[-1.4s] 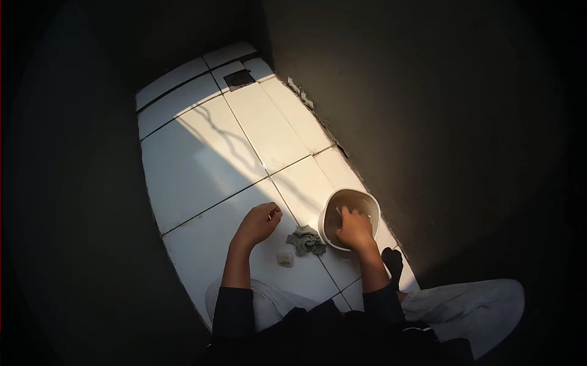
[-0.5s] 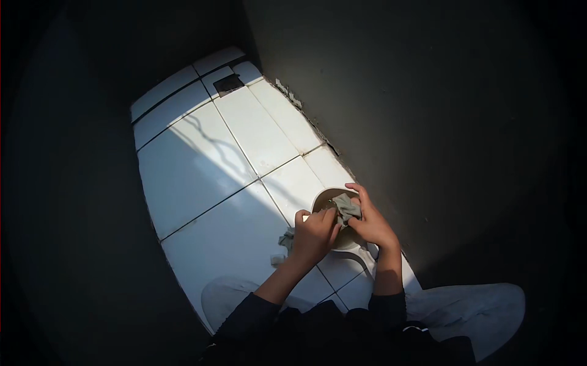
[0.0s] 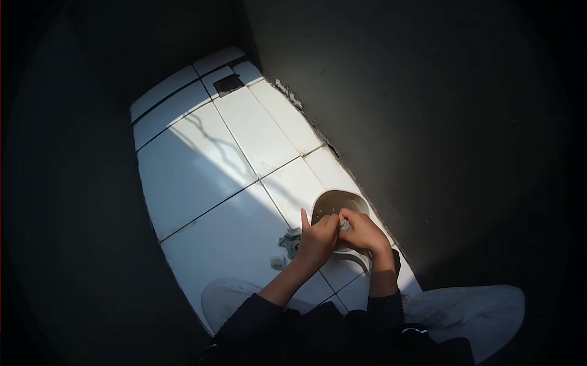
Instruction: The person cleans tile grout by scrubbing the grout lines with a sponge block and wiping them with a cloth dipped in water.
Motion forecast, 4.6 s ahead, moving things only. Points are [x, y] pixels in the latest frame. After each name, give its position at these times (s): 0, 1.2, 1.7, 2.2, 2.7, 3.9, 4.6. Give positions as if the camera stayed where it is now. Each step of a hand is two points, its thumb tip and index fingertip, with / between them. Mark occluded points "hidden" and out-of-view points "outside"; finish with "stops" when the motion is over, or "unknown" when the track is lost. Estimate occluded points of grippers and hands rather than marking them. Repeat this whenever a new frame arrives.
grey-green wiping cloth: [345, 224] [337, 224] [339, 222] hidden hidden [290, 177] [232, 142]
left hand: [337, 227]/[335, 225] [327, 230]/[326, 231] [330, 230]/[328, 233] [334, 221]/[336, 210] [337, 221]/[338, 208] [268, 192]/[265, 183] [276, 225]/[269, 223]
right hand: [339, 233]/[339, 221] [338, 229]/[333, 214] [337, 226]/[334, 216] [337, 216]/[329, 206] [332, 214]/[334, 212] [294, 187]/[289, 165] [235, 141]/[234, 142]

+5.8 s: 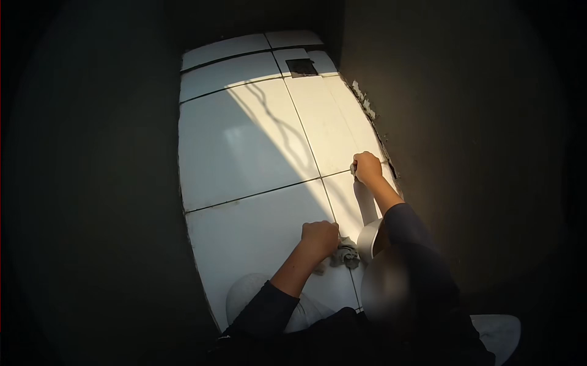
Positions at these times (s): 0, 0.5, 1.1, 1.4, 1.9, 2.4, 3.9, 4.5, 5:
grey-green wiping cloth: [354, 168] [304, 183] [316, 165] [339, 166] [285, 184] [306, 180] [338, 283] stops
small pale sponge block: [320, 268] [320, 268] [320, 268] [320, 268] [320, 268] [320, 268] [321, 197] [316, 182] [318, 190]
left hand: [339, 241]/[329, 234] [313, 239]/[306, 243] [307, 244]/[302, 247] [308, 243]/[305, 246] [311, 247]/[306, 247] [314, 250]/[310, 251] [302, 237]/[300, 239] stops
right hand: [357, 166]/[355, 163] [306, 182]/[306, 184] [317, 166]/[310, 155] [341, 164]/[340, 161] [289, 183]/[287, 182] [316, 175]/[305, 166] [321, 204]/[323, 191] [318, 190]/[320, 179] [316, 193]/[320, 182]

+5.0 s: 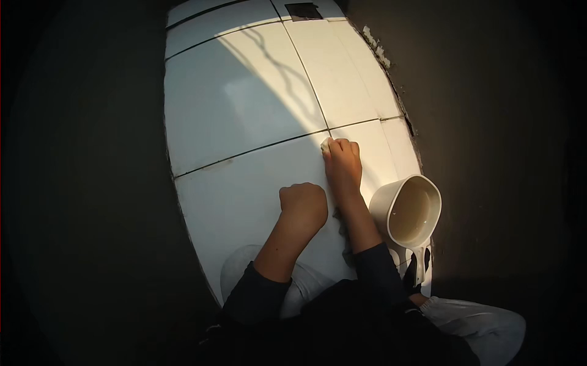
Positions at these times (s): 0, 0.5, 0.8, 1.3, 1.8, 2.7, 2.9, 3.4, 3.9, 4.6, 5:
grey-green wiping cloth: [349, 257] [349, 257] [349, 257] [349, 257] [349, 257] [349, 257] [349, 257] [349, 257] [373, 237] [404, 208] [422, 213]
left hand: [312, 204]/[308, 207] [313, 207]/[308, 210] [314, 207]/[310, 209] [315, 204]/[310, 207] [312, 207]/[308, 211] [314, 206]/[311, 209] [313, 208]/[310, 211] [322, 167]/[312, 168] [333, 185]/[321, 187] [352, 214]/[347, 203] [361, 207]/[356, 200]
right hand: [324, 148]/[328, 135] [325, 144]/[329, 134] [323, 141]/[328, 131] [327, 152]/[331, 142] [324, 147]/[330, 142] [327, 151]/[333, 145] [324, 140]/[330, 134] [311, 213]/[313, 199] [354, 259]/[354, 245] [402, 216]/[412, 192] [436, 207]/[436, 213]

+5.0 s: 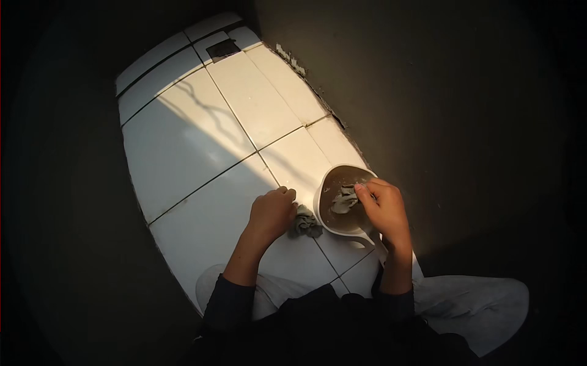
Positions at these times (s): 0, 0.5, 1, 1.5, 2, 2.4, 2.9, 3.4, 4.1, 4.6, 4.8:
grey-green wiping cloth: [345, 199] [343, 198] [366, 194] [355, 199] [341, 199] [342, 196] [347, 193] [334, 199] hidden hidden hidden
left hand: [292, 210]/[288, 206] [330, 207]/[332, 196] [349, 207]/[346, 200] [345, 201]/[345, 195] [302, 223]/[300, 213] [300, 225]/[301, 214] [304, 225]/[301, 214] [302, 225]/[301, 214] [301, 226]/[301, 215] [301, 230]/[299, 218] [303, 237]/[298, 225]
right hand: [359, 189]/[364, 194] [352, 201]/[354, 199] [373, 192]/[374, 183] [349, 204]/[349, 197] [335, 203]/[340, 189] [329, 196]/[339, 190] [328, 197]/[343, 193] [327, 202]/[332, 194] [339, 180]/[341, 200] [345, 180]/[345, 205] [341, 179]/[341, 199]

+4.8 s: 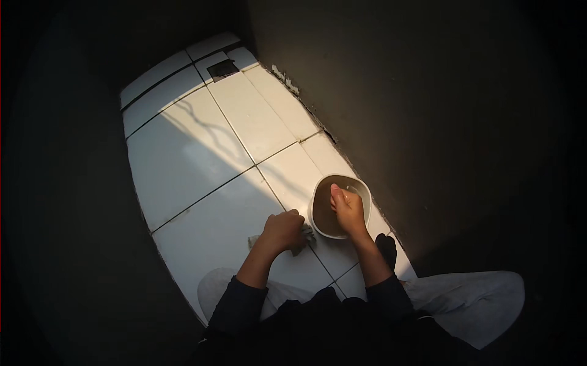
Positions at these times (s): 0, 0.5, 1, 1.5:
grey-green wiping cloth: hidden [319, 190] [404, 236] [394, 232]
left hand: [299, 242]/[294, 231] [320, 208]/[316, 184] [375, 239]/[374, 232] [376, 249]/[368, 243]
right hand: [331, 186]/[333, 205] [324, 200]/[309, 176] [428, 234]/[420, 220] [417, 230]/[406, 201]

